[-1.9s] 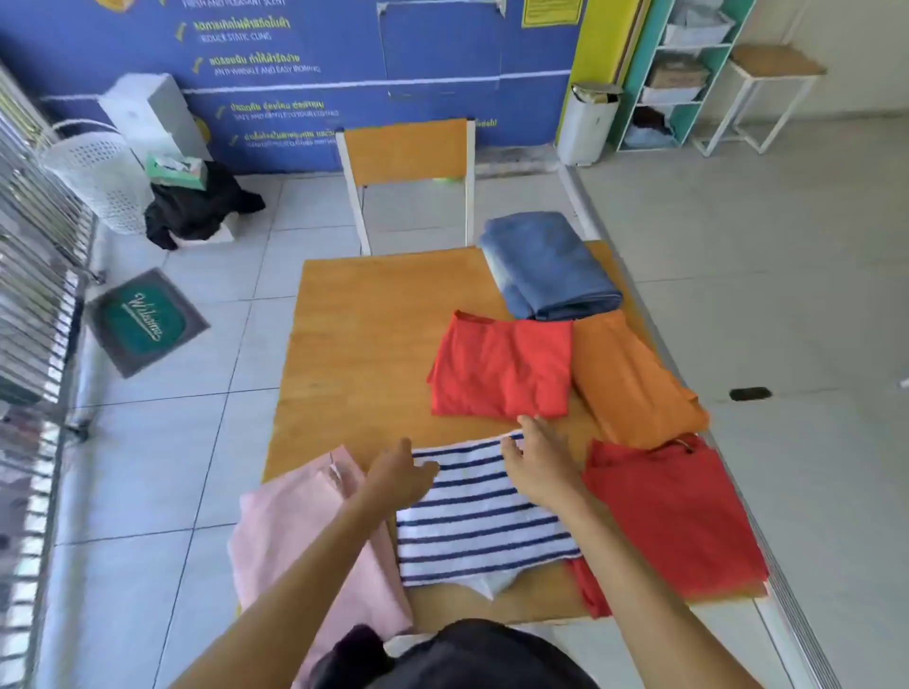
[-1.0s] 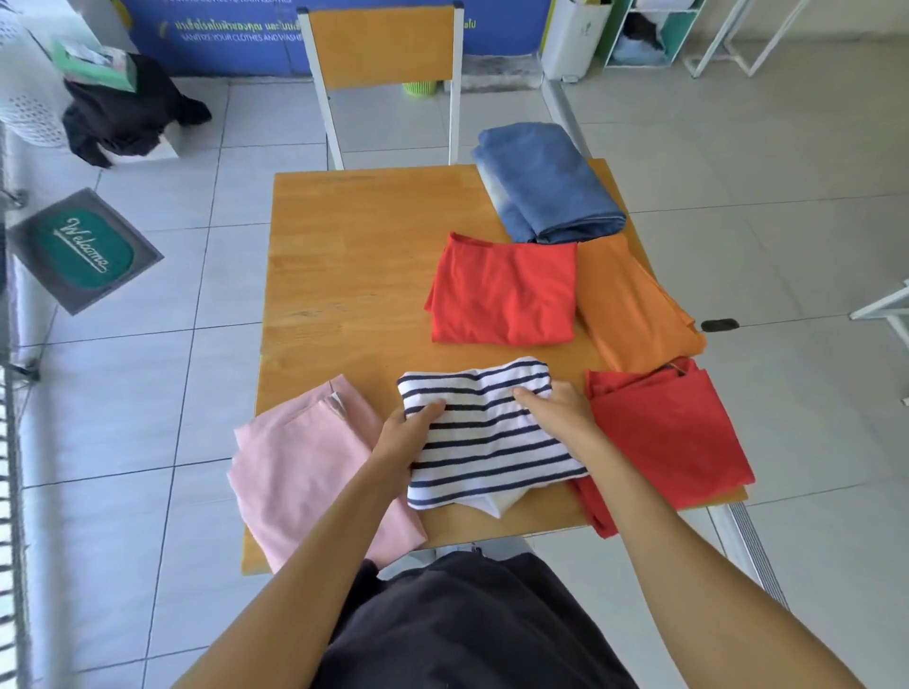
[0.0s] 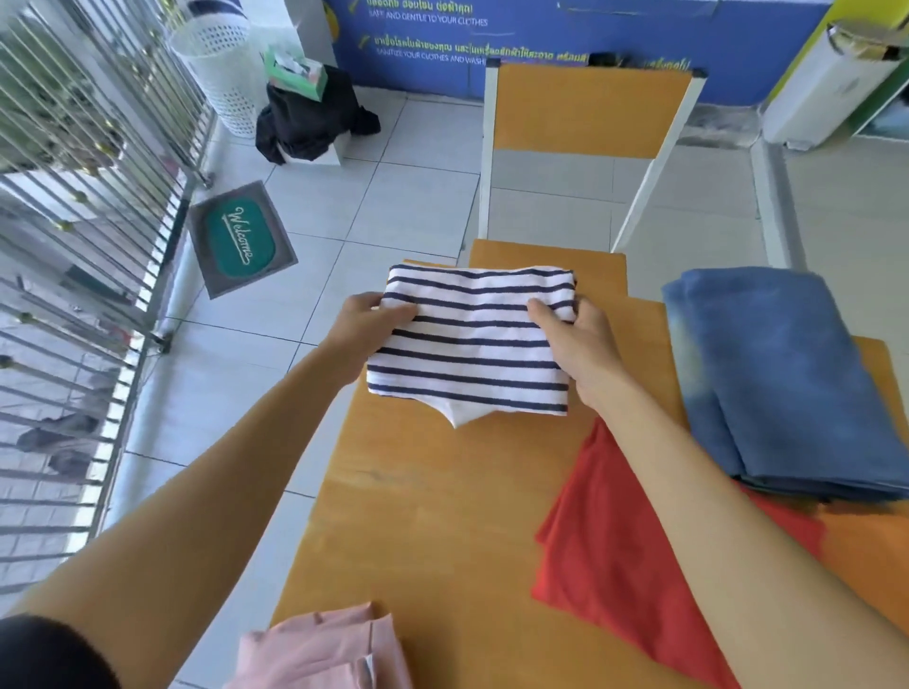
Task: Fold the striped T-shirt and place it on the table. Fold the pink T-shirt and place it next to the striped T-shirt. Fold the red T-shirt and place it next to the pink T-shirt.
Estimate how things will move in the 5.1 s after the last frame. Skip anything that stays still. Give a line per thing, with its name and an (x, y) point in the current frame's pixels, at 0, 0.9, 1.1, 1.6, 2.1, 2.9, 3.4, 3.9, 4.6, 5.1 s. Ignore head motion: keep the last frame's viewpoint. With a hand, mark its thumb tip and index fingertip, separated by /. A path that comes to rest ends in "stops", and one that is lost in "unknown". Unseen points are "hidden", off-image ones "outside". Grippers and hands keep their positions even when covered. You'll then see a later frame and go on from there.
navy and white striped T-shirt: (474, 341) (462, 316) stops
pink T-shirt: (321, 656) (321, 656) (321, 656) (321, 656) outside (419, 625) (436, 437) (440, 438) (427, 440) (427, 440)
red T-shirt: (639, 561) (639, 561) (639, 561) (639, 561) (639, 561) (639, 561) (639, 561) (639, 561) (667, 555) outside
left hand: (416, 315)/(413, 311) (407, 390)/(389, 356) (411, 474)/(400, 438) outside/(348, 612) (340, 684)/(291, 651) (319, 587)/(299, 625) (370, 379)/(349, 402) (369, 418)/(350, 407) (576, 534)/(559, 507) (536, 685)/(505, 687)
right hand: (532, 300)/(534, 302) (552, 408)/(558, 395) (525, 497)/(524, 486) outside outside (502, 630)/(496, 639) (524, 434)/(520, 449) (539, 465)/(552, 497) (735, 617)/(790, 633) outside

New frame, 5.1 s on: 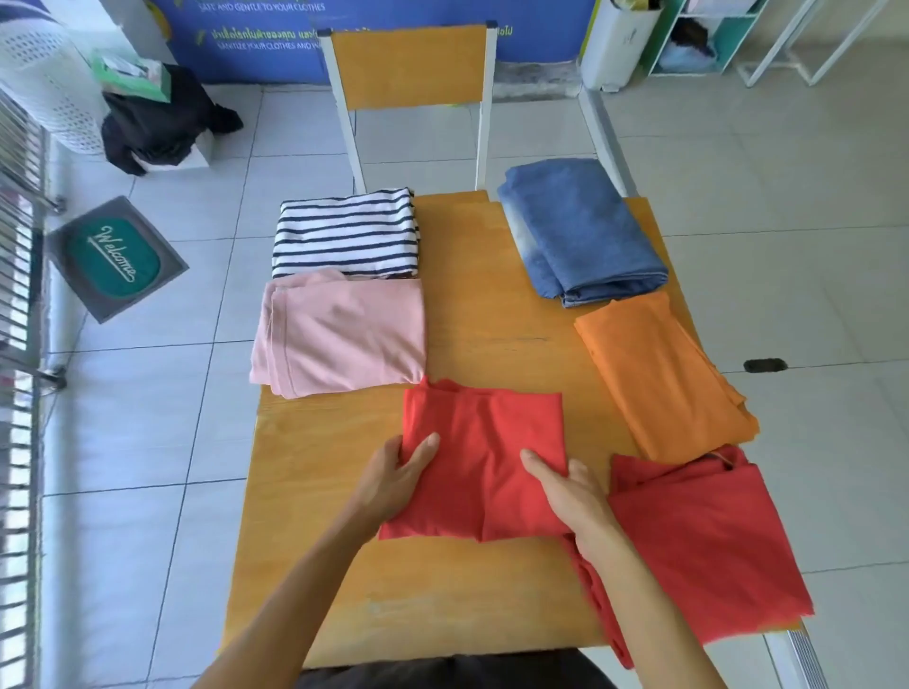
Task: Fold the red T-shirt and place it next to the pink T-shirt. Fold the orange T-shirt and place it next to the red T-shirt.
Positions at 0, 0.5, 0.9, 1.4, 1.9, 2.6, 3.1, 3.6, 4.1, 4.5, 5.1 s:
red T-shirt: (480, 463) (339, 472) (340, 456) (321, 455) stops
orange T-shirt: (665, 378) (665, 378) (665, 378) (665, 378) (665, 378) (665, 378) (658, 365) (601, 403) (556, 419) (469, 490) (346, 582)
left hand: (441, 432)/(430, 460) (284, 456)/(280, 484) (283, 452)/(258, 466) (351, 480)/(331, 442) (494, 480)/(496, 453) (627, 424)/(604, 409) (667, 406)/(668, 419) (630, 447)/(633, 458) (453, 429)/(493, 432) (348, 496)/(385, 501) (235, 604)/(241, 595)
right hand: (522, 451)/(526, 467) (382, 455)/(390, 465) (397, 447)/(412, 458) (442, 476)/(436, 470) (593, 472)/(585, 464) (727, 429)/(742, 436) (720, 397)/(748, 414) (655, 421)/(646, 427) (593, 419)/(595, 384) (510, 496)/(503, 450) (392, 606)/(401, 576)

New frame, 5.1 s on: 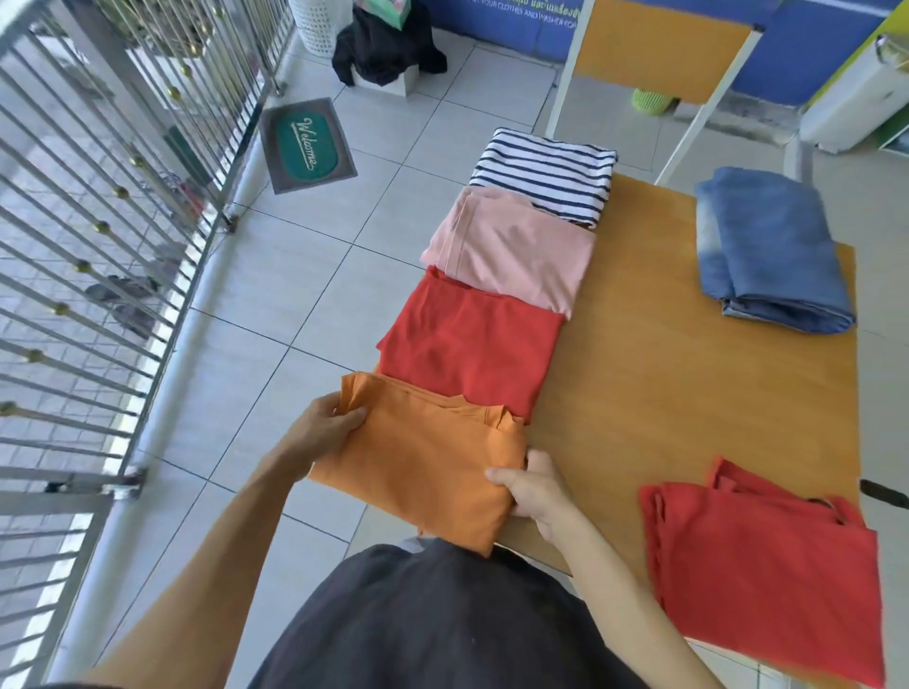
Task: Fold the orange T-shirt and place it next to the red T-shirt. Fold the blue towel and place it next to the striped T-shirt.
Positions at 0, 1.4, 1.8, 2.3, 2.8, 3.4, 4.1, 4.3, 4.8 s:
orange T-shirt: (423, 457) (410, 478) stops
folded blue towel: (771, 249) (771, 249) (771, 249) (777, 244) (722, 304) (713, 222) (684, 222) stops
left hand: (367, 411)/(368, 409) (614, 365)/(609, 344) (668, 320)/(661, 317) (685, 268)/(677, 269) (698, 223)/(655, 246) (663, 181)/(654, 195) (640, 238)/(618, 222) (656, 333)/(642, 311) (692, 533)/(679, 480)
right hand: (481, 476)/(490, 462) (642, 393)/(639, 395) (716, 342)/(711, 340) (764, 253)/(755, 293) (753, 343)/(748, 346) (781, 224)/(780, 224) (772, 275)/(779, 272) (785, 345)/(789, 339) (821, 538)/(877, 552)

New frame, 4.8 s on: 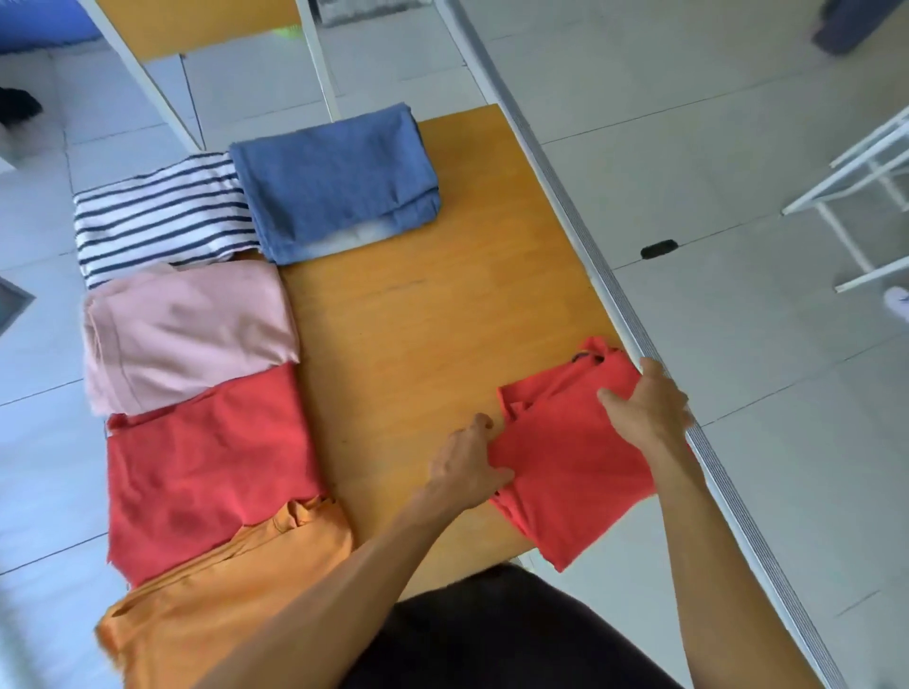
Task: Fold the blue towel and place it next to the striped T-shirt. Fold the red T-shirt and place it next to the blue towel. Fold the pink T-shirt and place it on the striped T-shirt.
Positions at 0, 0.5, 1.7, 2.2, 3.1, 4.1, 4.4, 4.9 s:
red T-shirt: (571, 452) (487, 452) (479, 429) (458, 431) (377, 301) (390, 293) stops
left hand: (514, 474)/(487, 426) (402, 435)/(421, 422) (449, 387)/(437, 339) (416, 391)/(398, 404) (309, 266)/(313, 273) (111, 467)/(141, 439) (86, 462)/(109, 442) (91, 372)/(69, 362)
right hand: (599, 390)/(638, 366) (522, 400)/(540, 404) (525, 381)/(573, 357) (501, 379)/(511, 379) (405, 241)/(426, 249) (299, 329)/(298, 315) (245, 356)/(246, 331) (235, 313)/(256, 328)

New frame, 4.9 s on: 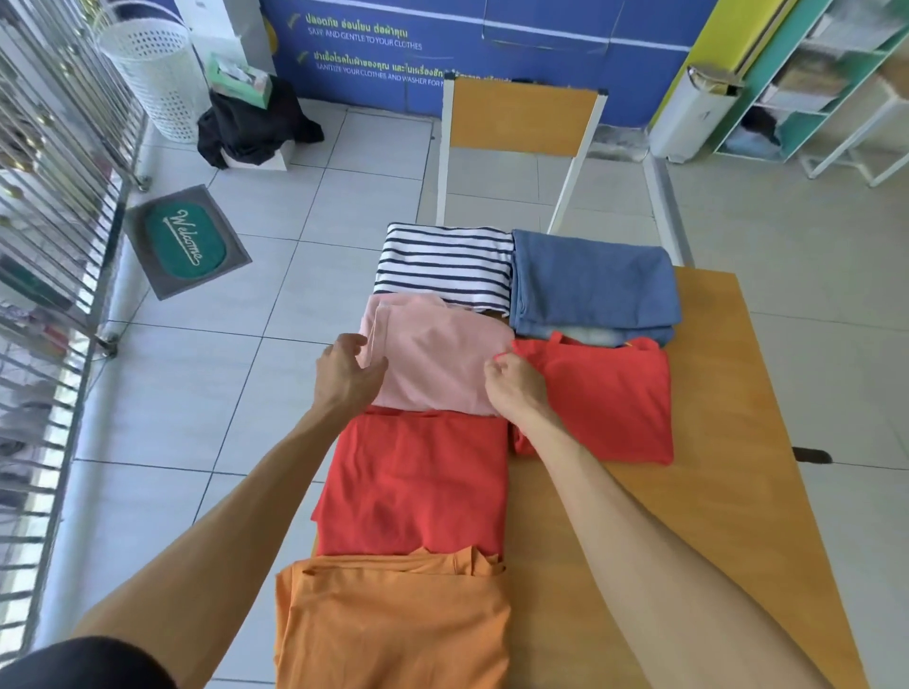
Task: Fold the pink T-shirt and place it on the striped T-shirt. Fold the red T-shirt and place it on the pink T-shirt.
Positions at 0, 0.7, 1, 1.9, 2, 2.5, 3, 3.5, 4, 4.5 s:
pink T-shirt: (436, 355) (441, 356) (443, 343) (452, 237) (452, 234) (454, 222) (469, 229) stops
red T-shirt: (595, 398) (595, 398) (595, 398) (595, 398) (595, 398) (595, 398) (595, 398) (603, 402) (570, 335) (451, 200)
left hand: (381, 359)/(361, 342) (391, 335)/(371, 361) (381, 316)/(376, 350) (393, 213)/(386, 250) (393, 218)/(388, 251) (399, 224)/(383, 214) (504, 333)/(502, 321) (572, 374)/(536, 377) (504, 304)/(491, 304) (393, 170)/(378, 173)
right hand: (492, 360)/(492, 376) (493, 347)/(511, 366) (497, 335)/(494, 363) (508, 243)/(508, 257) (505, 245)/(510, 261) (518, 248)/(522, 245) (595, 308)/(596, 306) (645, 411)/(676, 431) (624, 329)/(621, 345) (505, 191)/(503, 201)

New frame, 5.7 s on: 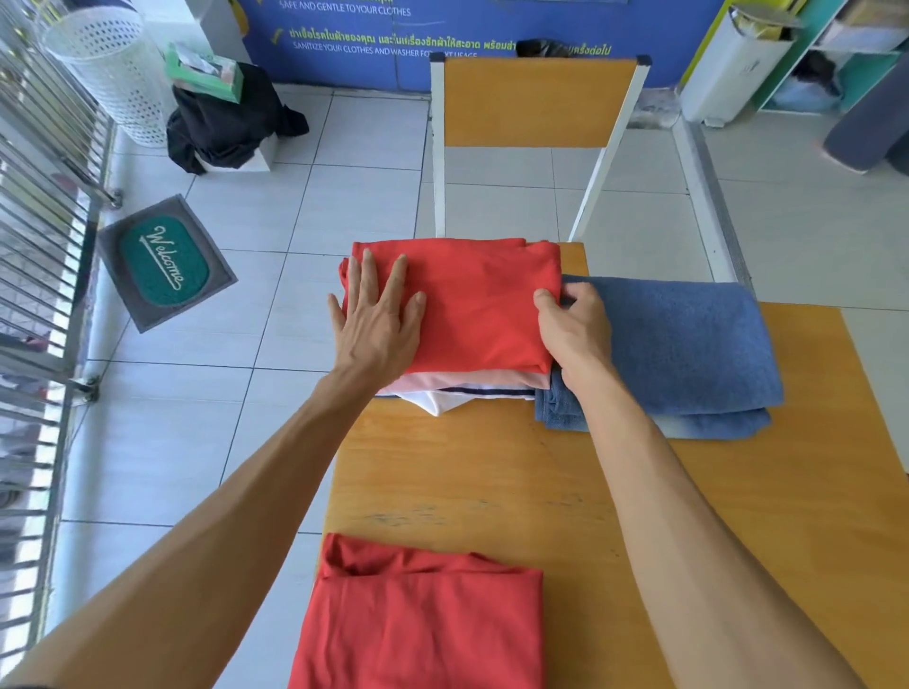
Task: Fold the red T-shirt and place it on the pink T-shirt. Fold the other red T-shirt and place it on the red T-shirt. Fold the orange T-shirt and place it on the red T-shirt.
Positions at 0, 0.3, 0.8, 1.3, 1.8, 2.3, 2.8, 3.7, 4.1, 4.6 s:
red T-shirt: (422, 625) (422, 625) (424, 667) (418, 683) (433, 535) (446, 273) (449, 294) (448, 303) stops
red T-shirt: (457, 307) (473, 375) stops
left hand: (417, 292)/(400, 254) (376, 404)/(350, 365) (333, 657)/(284, 620) (343, 637)/(344, 641) (330, 471)/(348, 475) (352, 216)/(363, 238) (364, 231)/(363, 253) (421, 273)/(412, 242) (360, 504)/(353, 456) outside
right hand: (543, 287)/(551, 291) (558, 380)/(562, 371) (533, 633)/(545, 638) (505, 640)/(501, 666) (545, 477)/(525, 494) (547, 216)/(530, 248) (544, 265)/(531, 279) (474, 270)/(480, 237) (478, 483)/(484, 434) outside

